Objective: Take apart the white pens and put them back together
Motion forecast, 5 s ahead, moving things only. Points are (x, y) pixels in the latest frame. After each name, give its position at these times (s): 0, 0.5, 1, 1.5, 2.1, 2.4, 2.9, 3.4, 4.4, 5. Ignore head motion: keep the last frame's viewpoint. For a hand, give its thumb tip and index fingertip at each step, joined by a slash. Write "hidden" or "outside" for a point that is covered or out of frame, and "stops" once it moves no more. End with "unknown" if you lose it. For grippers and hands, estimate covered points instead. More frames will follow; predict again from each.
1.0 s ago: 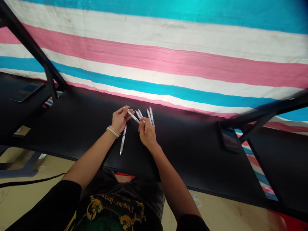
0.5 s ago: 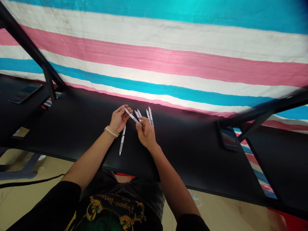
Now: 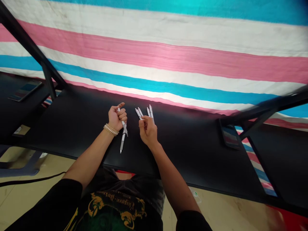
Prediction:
white pen: (123, 122) (122, 121) (123, 121) (130, 117) (144, 117) stops
white pen: (123, 139) (123, 139) (123, 139) (123, 139) (123, 139) (122, 139) (133, 121) (140, 115) (140, 114) (139, 113)
left hand: (119, 106)/(123, 104) (116, 104)/(120, 105) (118, 104)/(120, 106) (121, 101)/(129, 107) (119, 104)/(123, 105) (124, 107)/(120, 111) (127, 106)/(128, 106) (133, 107)/(135, 108) (130, 106)/(132, 107) (130, 105)/(131, 106)
right hand: (141, 121)/(141, 118) (140, 121)/(140, 119) (137, 123)/(139, 119) (132, 128)/(132, 123) (149, 121)/(149, 119) (124, 141)/(124, 136) (137, 129)/(136, 129) (147, 116)/(145, 116) (148, 117)/(145, 117) (145, 119)/(145, 115)

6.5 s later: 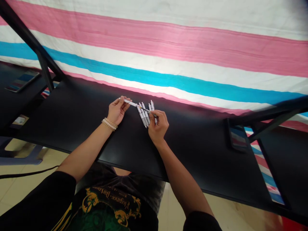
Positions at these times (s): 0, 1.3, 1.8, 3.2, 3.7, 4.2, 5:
white pen: (146, 113) (146, 113) (146, 113) (146, 113) hidden hidden (132, 128)
white pen: (134, 105) (138, 110) (138, 112) (129, 113) (130, 124) (125, 129) (124, 130)
white pen: (142, 116) (142, 116) (142, 116) (142, 116) hidden hidden (127, 129)
white pen: (144, 114) (144, 114) (144, 114) (144, 114) hidden hidden (130, 129)
white pen: (150, 108) (150, 108) (150, 108) (150, 108) hidden hidden (135, 128)
white pen: (153, 107) (153, 107) (153, 107) (153, 107) (141, 115) (139, 119) (140, 127)
left hand: (124, 96)/(126, 98) (130, 100)/(131, 101) (130, 100)/(132, 102) (124, 95)/(129, 100) (139, 113)/(138, 104) (138, 117)/(138, 108) (139, 118)/(140, 112)
right hand: (152, 114)/(150, 113) (147, 115)/(149, 111) (145, 117)/(146, 112) (144, 117)/(150, 108) (137, 122)/(139, 118) (136, 126)/(137, 126) (139, 133)/(141, 133)

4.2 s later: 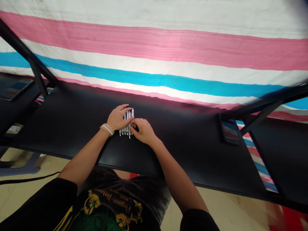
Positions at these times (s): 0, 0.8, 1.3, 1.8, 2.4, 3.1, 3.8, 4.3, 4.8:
white pen: (132, 119) (134, 127) (135, 126) (137, 121) (132, 114) (134, 112) stops
left hand: (133, 117)/(133, 108) (134, 118)/(135, 112) (133, 118)/(134, 112) (132, 112)/(133, 106) (126, 104)/(128, 104) (125, 103)/(128, 101) stops
right hand: (131, 126)/(132, 126) (134, 133)/(137, 133) (137, 131)/(136, 130) (140, 127)/(139, 125) (138, 118)/(138, 116) (138, 115)/(136, 117) (138, 116)/(136, 118) (137, 116)/(136, 117) (139, 115)/(135, 114)

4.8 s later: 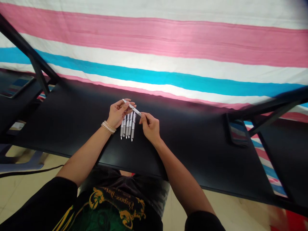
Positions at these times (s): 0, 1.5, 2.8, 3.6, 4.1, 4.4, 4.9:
right hand: (142, 115)/(138, 114) (144, 115)/(142, 111) (144, 116)/(141, 110) (145, 116)/(143, 115) (143, 116)/(147, 110) stops

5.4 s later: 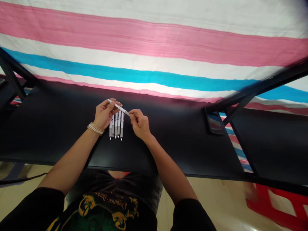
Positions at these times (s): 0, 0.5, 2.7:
white pen: (123, 110) (101, 112) (97, 109)
left hand: (115, 102)/(115, 101) (87, 97)/(95, 104) (78, 97)/(88, 103)

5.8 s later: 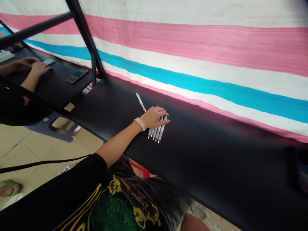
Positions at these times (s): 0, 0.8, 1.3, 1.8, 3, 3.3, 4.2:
white pen: (162, 130) (162, 130) (163, 127) (171, 122) (167, 112) (167, 112) (157, 103)
left hand: (168, 121)/(168, 117) (167, 122)/(168, 119) (167, 116)/(168, 115) (167, 108)/(167, 104) (161, 100)/(160, 102) (161, 100)/(160, 102) (153, 96)/(152, 99)

